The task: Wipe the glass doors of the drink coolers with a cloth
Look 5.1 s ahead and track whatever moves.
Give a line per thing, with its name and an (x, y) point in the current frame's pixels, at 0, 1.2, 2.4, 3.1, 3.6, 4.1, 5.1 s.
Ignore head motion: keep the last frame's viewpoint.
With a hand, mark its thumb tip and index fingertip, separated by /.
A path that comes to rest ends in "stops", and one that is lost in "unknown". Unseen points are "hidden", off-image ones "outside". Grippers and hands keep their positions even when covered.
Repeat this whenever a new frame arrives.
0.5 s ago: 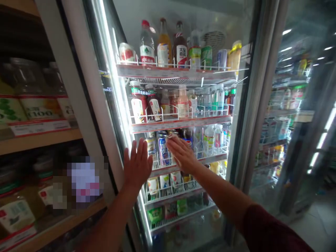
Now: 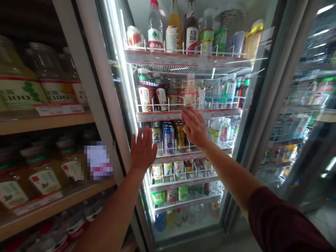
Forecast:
small beige-brown cloth: (186, 110) (205, 121) (188, 126) (219, 100) (175, 108) (185, 106) (206, 101)
right hand: (187, 123)/(183, 110) (203, 134)/(198, 130) (188, 137)/(183, 130) (212, 112)/(208, 103) (186, 115)/(173, 110) (207, 129)/(199, 120) (206, 114)/(197, 107)

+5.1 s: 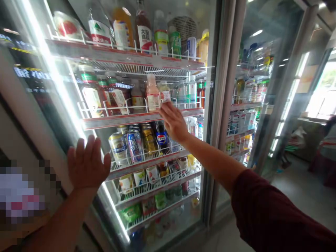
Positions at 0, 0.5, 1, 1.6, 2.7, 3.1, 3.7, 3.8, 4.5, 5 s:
small beige-brown cloth: (164, 104) (125, 99) (159, 95) (152, 137) (159, 106) (154, 90) (144, 125) (158, 108) (148, 107) (164, 91)
left hand: (110, 155)/(97, 140) (111, 155)/(98, 139) (111, 155)/(98, 140) (112, 155)/(99, 141) (111, 155)/(98, 140) (111, 155)/(98, 140) (111, 155)/(98, 140) (111, 155)/(98, 139) (104, 129)/(90, 108) (104, 130)/(89, 109)
right hand: (166, 117)/(156, 110) (136, 108)/(122, 103) (157, 114)/(147, 104) (160, 144)/(146, 142) (160, 122)/(149, 109) (154, 109)/(142, 93) (153, 133)/(136, 130) (161, 122)/(148, 114) (153, 120)/(141, 110) (167, 104)/(157, 90)

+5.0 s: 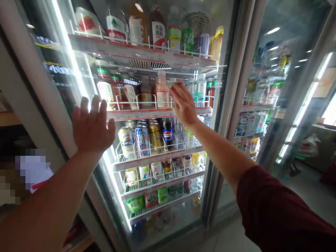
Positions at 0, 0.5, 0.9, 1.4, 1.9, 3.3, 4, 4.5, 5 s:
small beige-brown cloth: (174, 87) (176, 75) (170, 77) (184, 88) (185, 98) (168, 92) (151, 120) (175, 113) (197, 128)
right hand: (176, 100)/(168, 85) (172, 90)/(165, 76) (167, 94)/(159, 78) (177, 103)/(172, 87) (180, 113)/(176, 97) (166, 107)/(160, 94) (159, 130)/(146, 123) (174, 128)/(168, 118) (188, 141)/(189, 130)

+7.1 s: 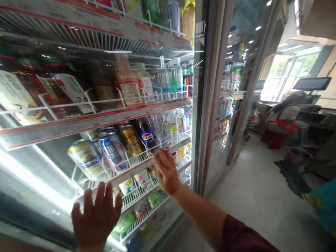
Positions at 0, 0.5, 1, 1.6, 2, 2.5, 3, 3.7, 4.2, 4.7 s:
small beige-brown cloth: (161, 153) (163, 153) (165, 149) (177, 139) (179, 137) (183, 121) (178, 128) (166, 160) (160, 160) (153, 158)
left hand: (120, 194)/(114, 185) (120, 193)/(113, 185) (116, 197)/(111, 185) (114, 198)/(108, 188) (115, 197)/(108, 187) (106, 193)/(87, 184) (108, 179)/(65, 184) (113, 178)/(73, 177) (114, 179)/(73, 177) (110, 180)/(78, 177)
right hand: (159, 166)/(156, 156) (163, 164)/(160, 154) (168, 159)/(164, 151) (174, 151)/(173, 144) (176, 149)/(175, 141) (179, 138)/(180, 128) (181, 144)/(176, 135) (173, 161)/(164, 161) (168, 161)/(157, 161) (162, 161)/(150, 160)

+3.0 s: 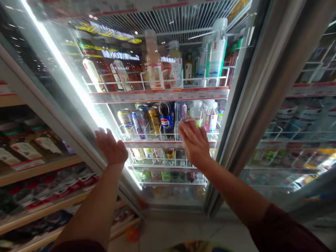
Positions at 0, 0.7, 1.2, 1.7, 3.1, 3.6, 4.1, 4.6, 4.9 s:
small beige-brown cloth: (186, 124) (164, 149) (160, 147) (153, 142) (159, 131) (149, 125) (148, 111) (171, 101) (164, 88)
left hand: (122, 139)/(107, 130) (125, 140)/(111, 128) (125, 141)/(111, 128) (124, 141)/(113, 129) (162, 141)/(161, 126) (158, 135)/(164, 123) (155, 111)/(146, 93) (163, 108)/(170, 87) (178, 108)/(178, 84)
right hand: (185, 142)/(176, 131) (171, 155)/(160, 150) (167, 152)/(156, 146) (160, 148)/(149, 142) (172, 133)/(170, 112) (190, 134)/(193, 121) (192, 134)/(195, 121) stops

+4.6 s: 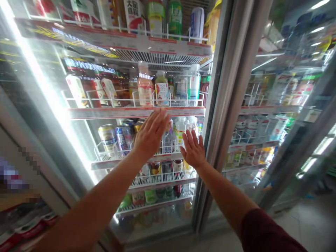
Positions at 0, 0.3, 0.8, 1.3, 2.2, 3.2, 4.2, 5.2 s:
small beige-brown cloth: (165, 119) (158, 108) (173, 115) (168, 114) (149, 123) (128, 91) (140, 126) (115, 84)
left hand: (157, 125)/(165, 108) (170, 124)/(170, 106) (169, 123)/(178, 112) (166, 122)/(173, 108) (148, 130)/(152, 115) (143, 113)/(142, 94) (135, 134)/(139, 119) (137, 106)/(132, 85)
right hand: (180, 146)/(183, 134) (181, 146)/(184, 134) (182, 146)/(183, 134) (181, 146)/(183, 133) (182, 145)/(182, 132) (189, 118)/(193, 100) stops

